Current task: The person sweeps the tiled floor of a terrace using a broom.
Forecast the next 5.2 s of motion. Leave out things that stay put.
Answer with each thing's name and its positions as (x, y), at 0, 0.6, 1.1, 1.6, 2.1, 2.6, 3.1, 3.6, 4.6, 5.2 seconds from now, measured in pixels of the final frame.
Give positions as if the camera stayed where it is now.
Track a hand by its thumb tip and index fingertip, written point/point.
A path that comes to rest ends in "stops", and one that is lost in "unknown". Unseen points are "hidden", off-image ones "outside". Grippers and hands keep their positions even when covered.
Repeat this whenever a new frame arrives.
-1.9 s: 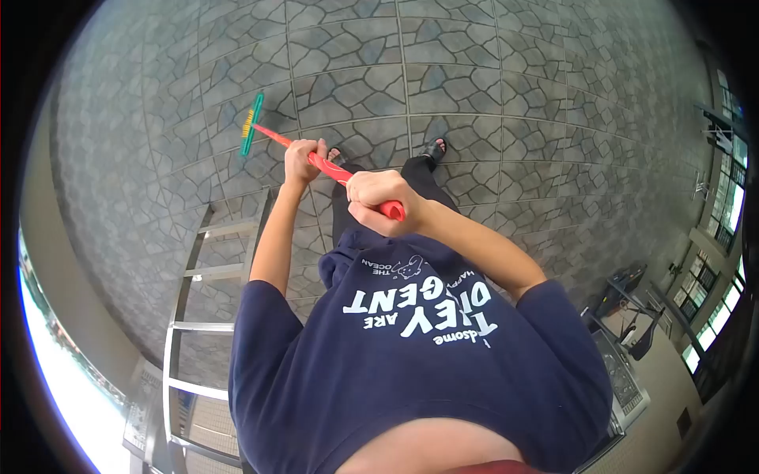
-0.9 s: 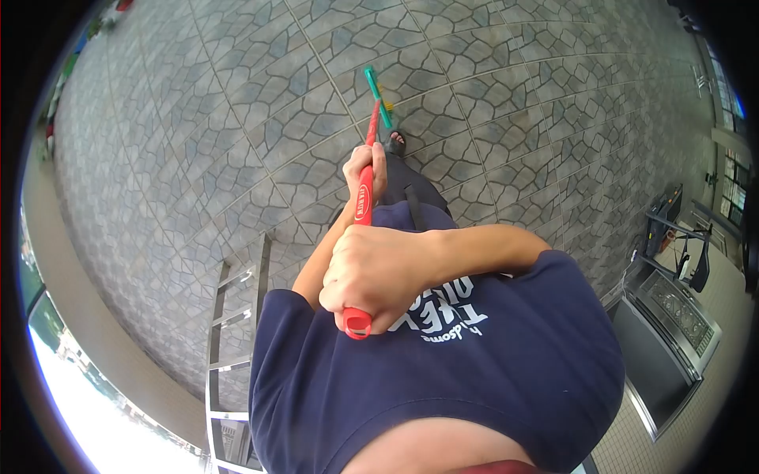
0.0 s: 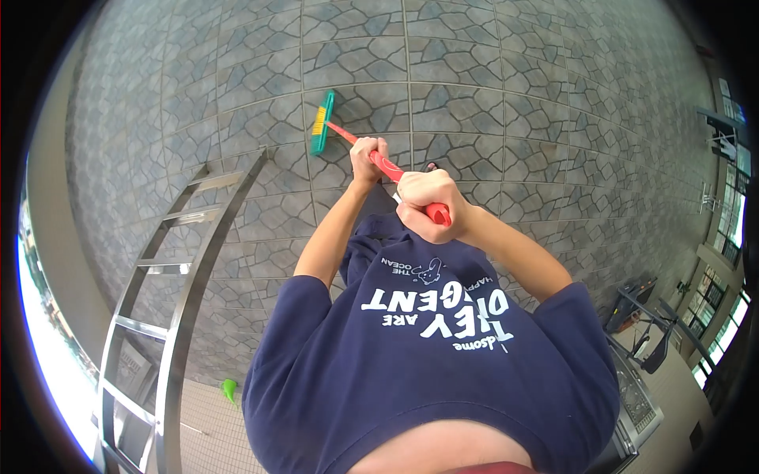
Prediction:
red-handled broom with green head: (349, 136) (499, 182) (254, 184) (370, 134) (566, 160) (408, 193) (206, 182) (283, 184) (442, 338) (277, 303)
left hand: (383, 140)/(376, 154) (483, 180)/(470, 193) (299, 160)/(294, 175) (403, 158)/(391, 161) (543, 167)/(532, 174) (433, 188)/(417, 204) (257, 173)/(250, 176) (345, 181)/(334, 162) (454, 309)/(455, 302) (311, 279)/(297, 273)
right hand: (403, 210)/(427, 211) (510, 310)/(531, 311) (317, 263)/(332, 260) (435, 214)/(444, 223) (573, 233)/(591, 239) (483, 307)/(505, 309) (244, 251)/(263, 257) (342, 227)/(350, 237) (444, 424)/(462, 422) (323, 346)/(332, 346)

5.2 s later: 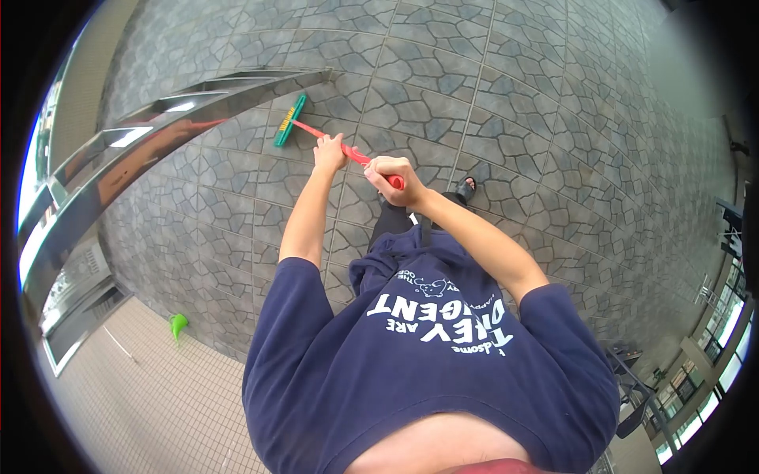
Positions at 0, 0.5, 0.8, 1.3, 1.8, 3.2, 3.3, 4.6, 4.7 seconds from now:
red-handled broom with green head: (317, 133) (559, 153) (581, 160) (350, 142) (509, 170) (391, 218) (445, 230) (346, 244) (364, 247)
left hand: (357, 148)/(341, 140) (553, 169)/(540, 178) (560, 175)/(545, 183) (379, 156)/(370, 165) (516, 187)/(504, 191) (411, 223)/(401, 226) (457, 229)/(445, 231) (371, 246)/(367, 239) (390, 248)/(387, 240)
right hand: (368, 173)/(378, 181) (590, 214)/(599, 225) (595, 238)/(608, 245) (405, 200)/(417, 206) (547, 249)/(554, 260) (441, 286)/(449, 289) (496, 293)/(502, 299) (381, 319)/(391, 325) (402, 324)/(412, 331)

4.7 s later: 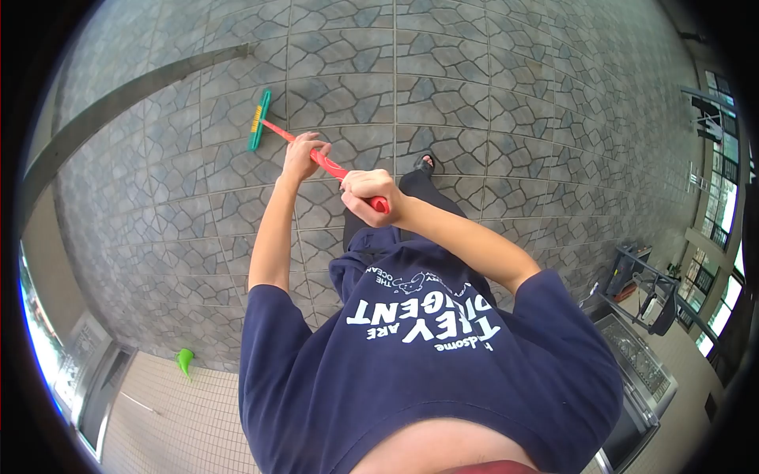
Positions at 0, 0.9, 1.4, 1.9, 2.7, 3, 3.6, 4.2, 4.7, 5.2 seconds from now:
red-handled broom with green head: (287, 136) (463, 132) (191, 137) (393, 112) (321, 252) (218, 255) (360, 260) (471, 298) (243, 295) (400, 264)
left hand: (329, 149)/(324, 144) (459, 147)/(442, 163) (231, 146)/(228, 145) (425, 131)/(425, 130) (352, 240)/(349, 235) (253, 247)/(243, 237) (411, 251)/(387, 253) (474, 284)/(456, 289) (273, 270)/(268, 275) (421, 254)/(403, 257)
right hand: (348, 196)/(366, 202) (537, 245)/(552, 240) (221, 178)/(235, 174) (434, 192)/(450, 207) (398, 335)/(410, 337) (257, 309)/(270, 309) (425, 336)/(437, 340) (479, 394)/(490, 394) (310, 353)/(321, 349) (447, 337)/(460, 337)

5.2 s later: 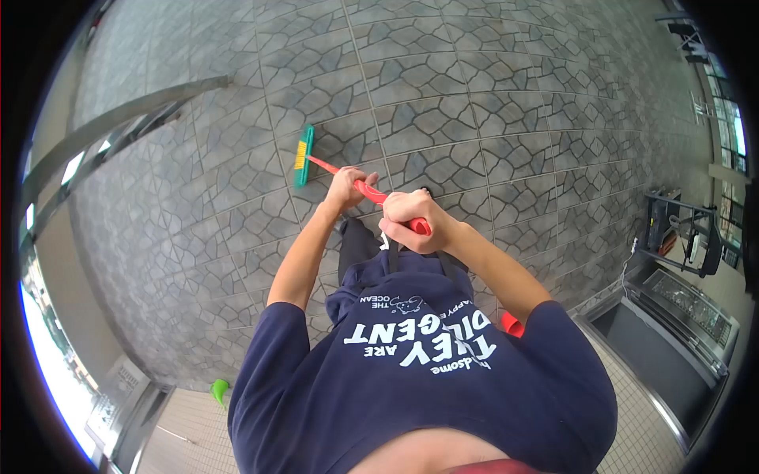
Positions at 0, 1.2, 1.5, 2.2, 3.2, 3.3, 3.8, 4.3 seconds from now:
red-handled broom with green head: (331, 168) (266, 335) (278, 310) (507, 295) (277, 341) (302, 343) (490, 319) (385, 390)
left hand: (377, 177)/(361, 187) (292, 311)/(292, 322) (317, 299)/(311, 290) (484, 279)/(485, 273) (314, 316)/(303, 305) (341, 316)/(340, 306) (482, 289)/(488, 278) (406, 358)/(409, 351)
right hand: (387, 228)/(410, 229) (321, 380)/(331, 374) (332, 364)/(341, 362) (484, 399)/(495, 396) (329, 386)/(339, 387) (356, 394)/(367, 396) (459, 403)/(468, 399) (435, 455)/(444, 452)

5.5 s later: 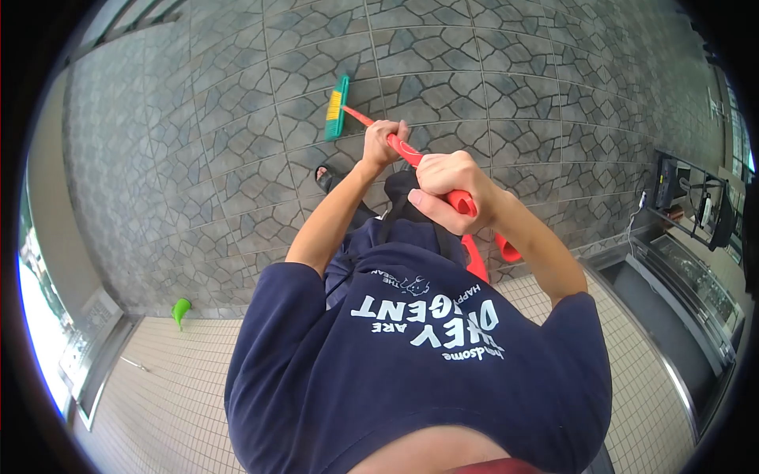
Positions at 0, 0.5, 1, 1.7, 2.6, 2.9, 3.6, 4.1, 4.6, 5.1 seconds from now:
red-handled broom with green head: (366, 121) (418, 164) (209, 216) (445, 150) (252, 267) (262, 274) (441, 280) (270, 348) (244, 312) (391, 325)
left hand: (405, 124)/(396, 140) (426, 167)/(410, 183) (250, 207)/(246, 215) (449, 150)/(449, 151) (273, 253)/(273, 253) (288, 250)/(288, 247) (428, 251)/(430, 246) (299, 315)/(298, 312) (280, 286)/(280, 283) (398, 283)/(394, 280)
right hand: (419, 199)/(449, 203) (377, 323)/(416, 317) (240, 261)/(257, 257) (399, 262)/(412, 268) (281, 329)/(291, 327) (283, 348)/(292, 349) (369, 372)/(380, 367) (312, 423)/(324, 421) (278, 351)/(288, 350) (342, 399)/(353, 397)

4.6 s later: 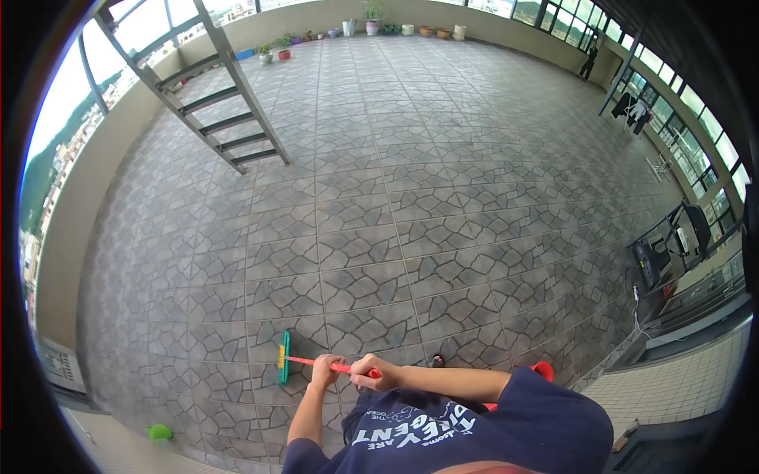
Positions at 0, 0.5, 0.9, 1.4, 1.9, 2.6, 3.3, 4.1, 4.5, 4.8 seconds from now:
red-handled broom with green head: (308, 361) (471, 325) (426, 342) (269, 374) (354, 353) (479, 282) (279, 432) (267, 468) (322, 445) (419, 396)
left hand: (344, 362)/(343, 361) (464, 323)/(457, 333) (454, 342)/(441, 355) (302, 377)/(296, 370) (397, 362)/(384, 367) (486, 308)/(475, 317) (311, 398)/(310, 398) (253, 441)/(258, 445) (298, 427)/(303, 427) (388, 384)/(392, 378)
right hand: (353, 380)/(366, 380) (449, 366)/(460, 367) (451, 391)/(472, 385) (321, 398)/(333, 398) (408, 385)/(423, 386) (505, 326)/(527, 319) (327, 443)/(325, 422) (277, 458)/(267, 459) (332, 424)/(325, 426) (430, 347)/(426, 353)

